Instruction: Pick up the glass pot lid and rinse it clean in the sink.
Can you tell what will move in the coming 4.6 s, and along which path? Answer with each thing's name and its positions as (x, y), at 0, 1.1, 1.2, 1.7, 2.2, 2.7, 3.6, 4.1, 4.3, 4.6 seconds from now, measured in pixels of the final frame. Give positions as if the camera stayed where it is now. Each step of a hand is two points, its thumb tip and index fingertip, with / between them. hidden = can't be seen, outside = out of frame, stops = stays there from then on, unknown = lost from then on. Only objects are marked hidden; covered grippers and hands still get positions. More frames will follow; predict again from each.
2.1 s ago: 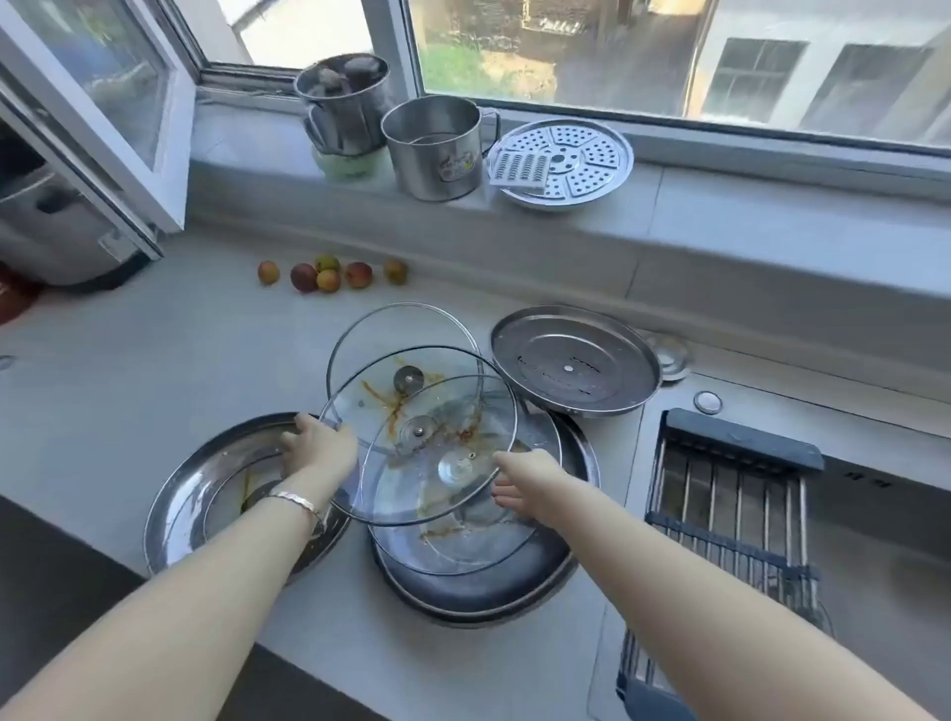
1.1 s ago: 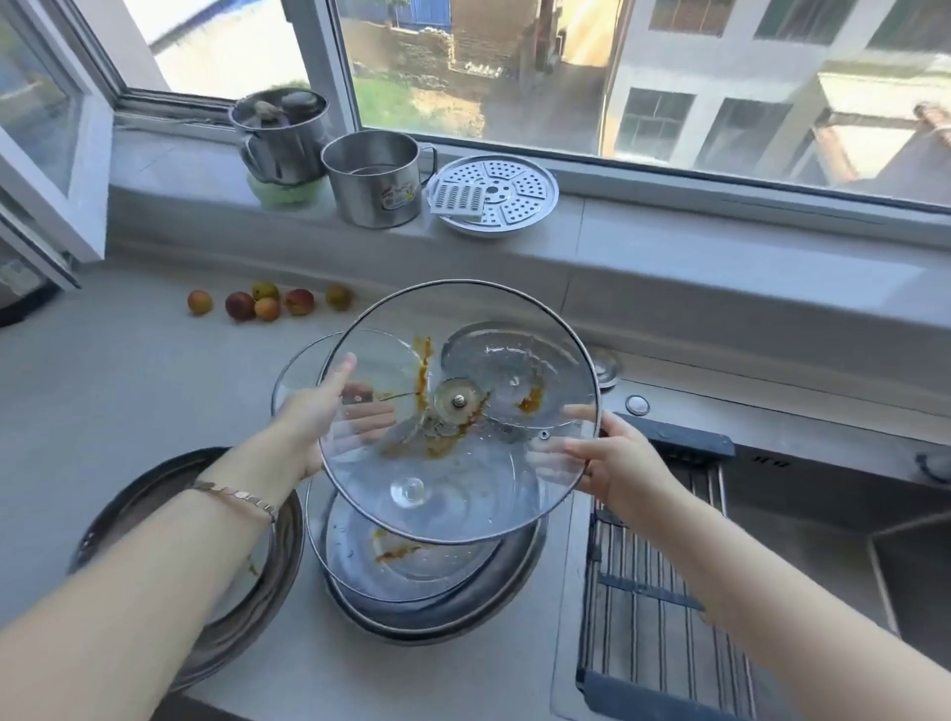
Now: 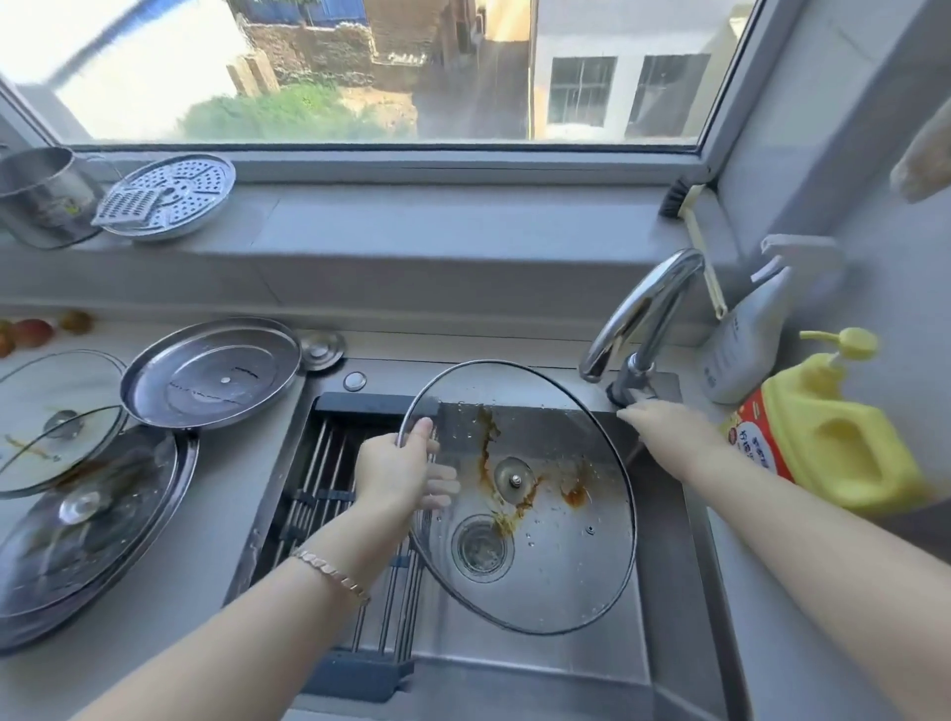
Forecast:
glass pot lid with dark rim: (516, 494) (541, 465) (543, 465) (538, 472) (549, 493) (539, 479) (495, 433) (519, 498) (539, 530) (562, 539)
left hand: (428, 421)/(439, 451) (458, 402)/(469, 428) (461, 402)/(472, 428) (462, 403)/(470, 429) (463, 421)/(475, 447) (438, 422)/(454, 450) (388, 414)/(411, 440) (414, 447)/(430, 479) (432, 466)/(445, 497) (448, 468)/(461, 502)
right hand: (653, 428)/(625, 412) (665, 463)/(651, 449) (640, 437)/(629, 408) (638, 401)/(650, 428) (478, 504)/(478, 436) (523, 478)/(558, 412) (509, 524)/(533, 452) (555, 489)/(591, 421) (516, 527)/(513, 458) (487, 519)/(493, 443)

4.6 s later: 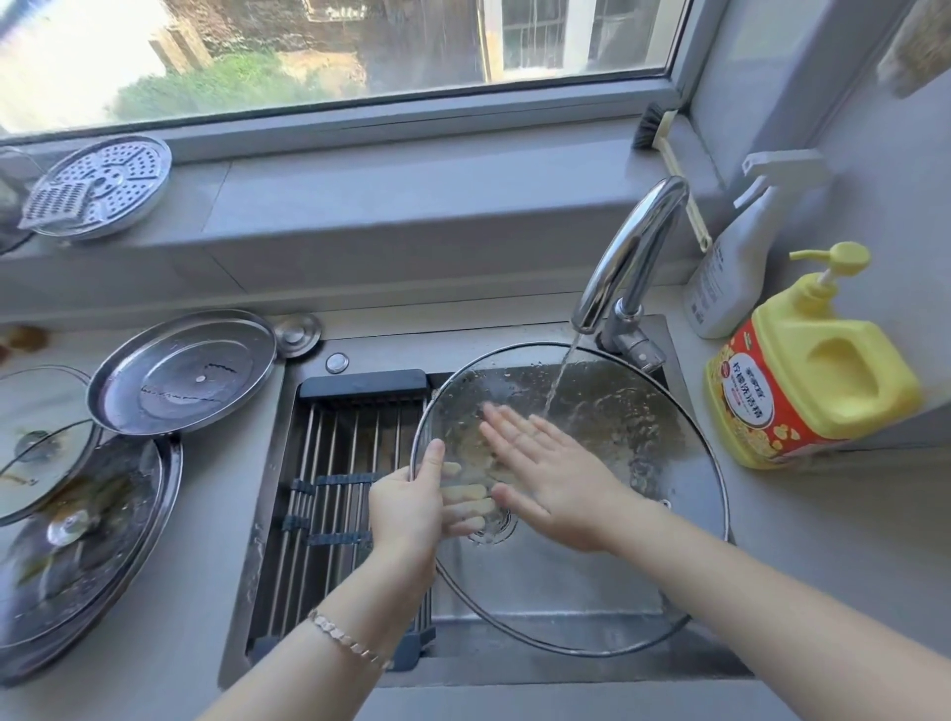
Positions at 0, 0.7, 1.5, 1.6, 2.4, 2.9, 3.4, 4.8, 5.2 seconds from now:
glass pot lid with dark rim: (569, 494) (579, 505) (510, 448) (537, 456) (529, 408) (522, 494) (523, 423) (538, 454) (535, 428)
left hand: (445, 439)/(462, 471) (441, 427)/(473, 473) (394, 396)/(424, 432) (406, 405)/(443, 440) (391, 400)/(435, 427) (400, 487)/(439, 514) (518, 368)/(520, 395) (465, 374)/(505, 406) (426, 362)/(474, 384)
right hand: (490, 485)/(487, 408) (501, 425)/(508, 355) (514, 404)/(556, 355) (489, 374)/(533, 319) (490, 578)/(465, 502) (595, 483)/(580, 450) (564, 460)/(537, 388) (536, 350)/(547, 329) (459, 442)/(456, 394)

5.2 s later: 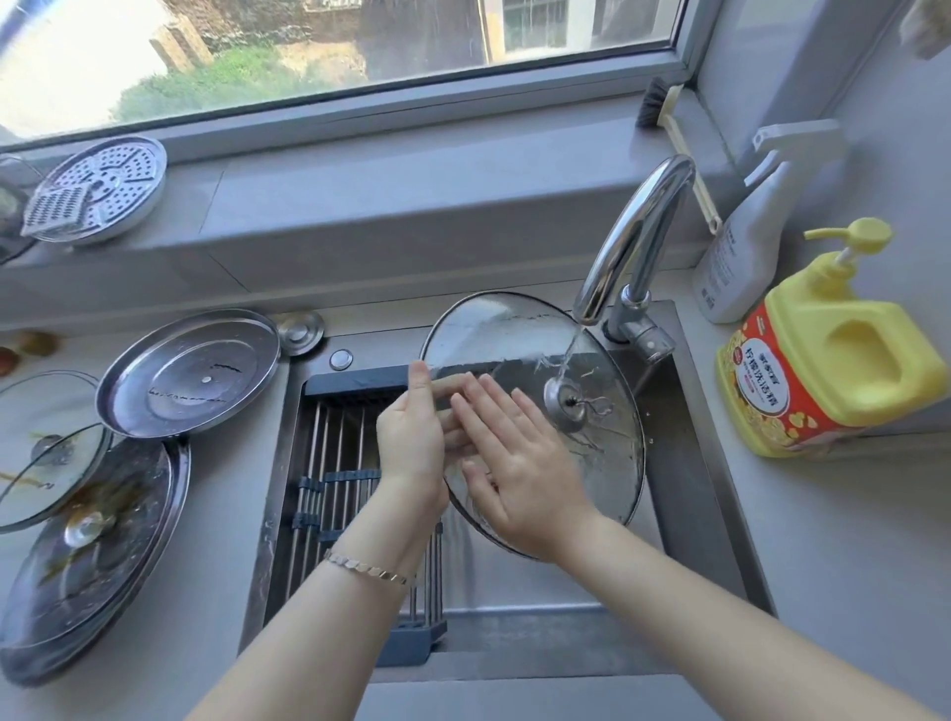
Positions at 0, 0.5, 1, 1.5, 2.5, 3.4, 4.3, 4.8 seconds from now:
glass pot lid with dark rim: (538, 424) (529, 418) (492, 414) (478, 405) (542, 499) (489, 424) (588, 433) (513, 429)
left hand: (425, 359)/(474, 380) (403, 373)/(457, 389) (364, 390)/(423, 401) (346, 391)/(406, 400) (426, 405)/(464, 446) (368, 372)/(418, 397) (449, 422)/(489, 446) (375, 408)/(415, 436)
right hand: (460, 440)/(457, 390) (460, 477)/(448, 419) (502, 460)/(553, 401) (475, 465)/(517, 387) (518, 382)/(510, 330) (526, 380)/(512, 382) (697, 352)/(701, 386) (626, 385)/(624, 412)

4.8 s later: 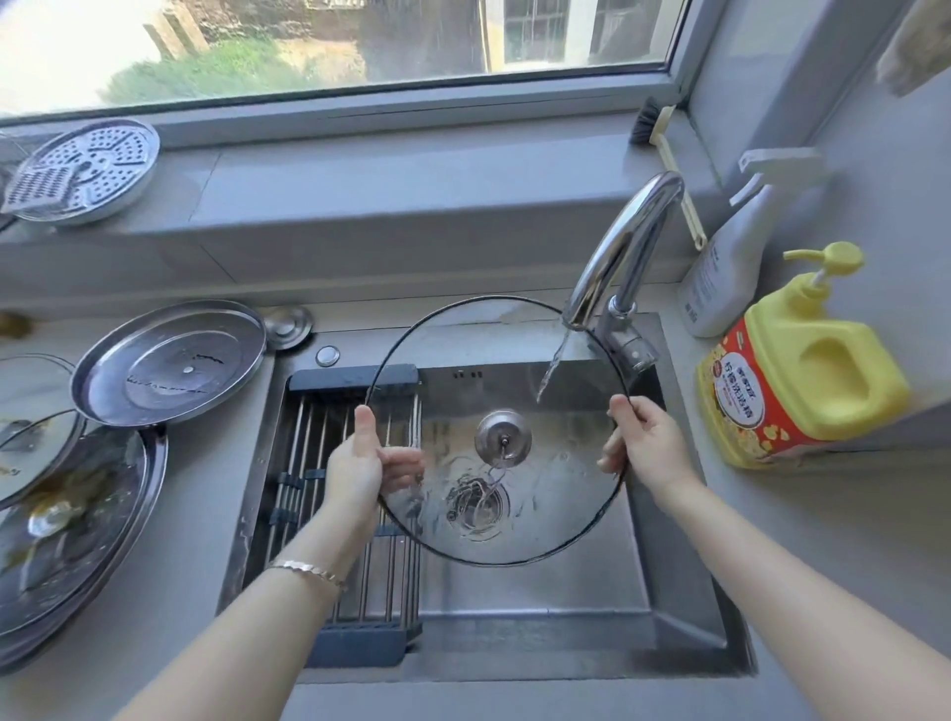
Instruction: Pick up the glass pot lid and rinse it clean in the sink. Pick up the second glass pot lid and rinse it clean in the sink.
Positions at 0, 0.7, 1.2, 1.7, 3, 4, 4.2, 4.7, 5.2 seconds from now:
glass pot lid with dark rim: (498, 431) (462, 456) (445, 476) (408, 497) (378, 518) (386, 520) stops
glass pot lid with silver rim: (49, 516) (49, 516) (49, 516) (49, 516) (49, 516) (52, 518) (88, 511) outside (23, 465)
large steel pot lid: (62, 543) (62, 543) (62, 543) (62, 543) (62, 543) (51, 542) (50, 548) (63, 548) (102, 548)
left hand: (362, 404)/(400, 434) (447, 372)/(443, 426) (445, 381)/(419, 449) (280, 426)/(317, 476) (279, 552)/(289, 490) outside outside outside outside
right hand: (610, 392)/(607, 418) (594, 361)/(601, 344) (527, 473)/(513, 460) (495, 460)/(495, 483) (438, 482)/(471, 481) (120, 549)/(117, 547) (132, 546)/(129, 548) (166, 553)/(163, 550) (226, 521)/(251, 514)

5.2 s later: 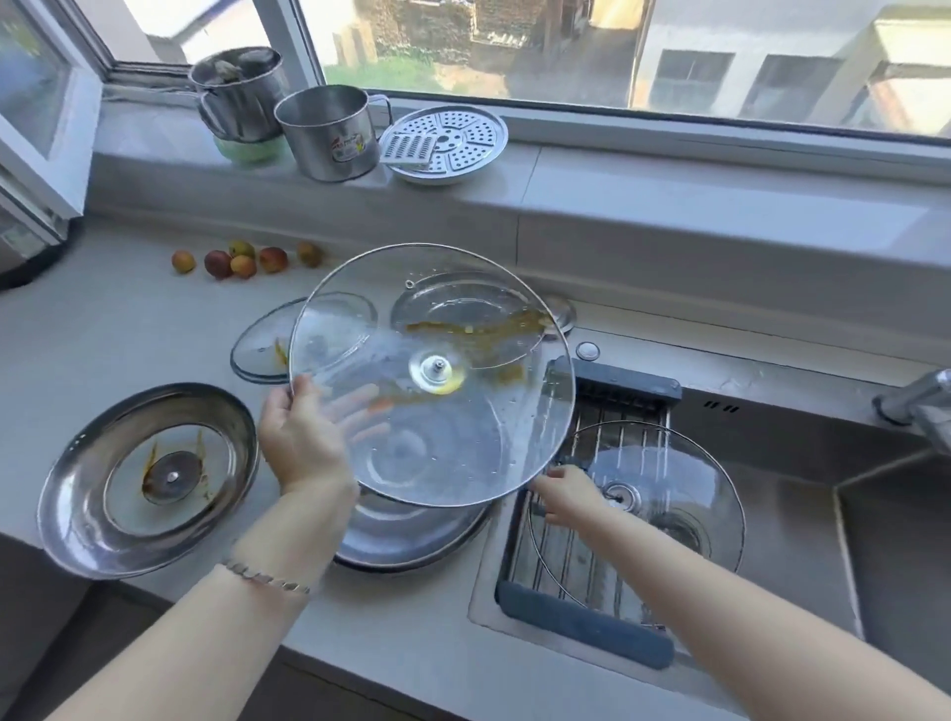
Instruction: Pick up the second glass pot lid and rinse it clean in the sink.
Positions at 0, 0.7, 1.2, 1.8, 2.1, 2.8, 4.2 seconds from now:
glass pot lid with silver rim: (432, 375) (839, 475) (839, 464) (857, 469) (852, 466) (881, 479) outside
left hand: (301, 374)/(319, 391) (764, 389)/(778, 417) (776, 380)/(788, 409) (797, 381)/(808, 411) (791, 384)/(804, 413) (811, 393)/(820, 424) (851, 429)/(871, 467)
right hand: (525, 476)/(533, 477) outside outside/(929, 449) outside/(938, 466) (945, 439)/outside (903, 502)/(923, 441) (895, 473)/(872, 404)

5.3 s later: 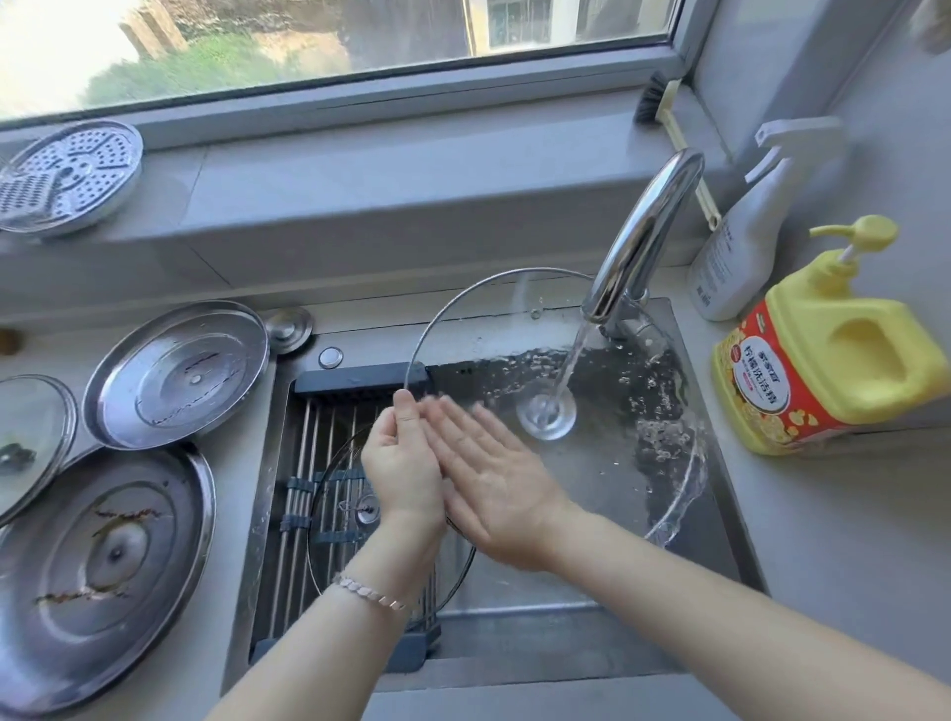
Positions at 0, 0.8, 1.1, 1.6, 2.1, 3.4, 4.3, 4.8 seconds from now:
glass pot lid with silver rim: (553, 421) (529, 460) (621, 494) (593, 460) (576, 464) (500, 430) (597, 468) (569, 461)
left hand: (400, 389)/(435, 410) (393, 428)/(423, 452) (497, 496)/(524, 515) (596, 373)/(601, 400) (505, 411)/(531, 411) (379, 402)/(430, 401) (464, 462)/(493, 490) (446, 420)/(463, 458)
right hand: (440, 465)/(431, 414) (619, 460)/(679, 418) (705, 462)/(688, 434) (612, 449)/(594, 390) (515, 477)/(512, 401) (490, 513)/(520, 425) (667, 380)/(669, 388) (667, 413)/(664, 429)

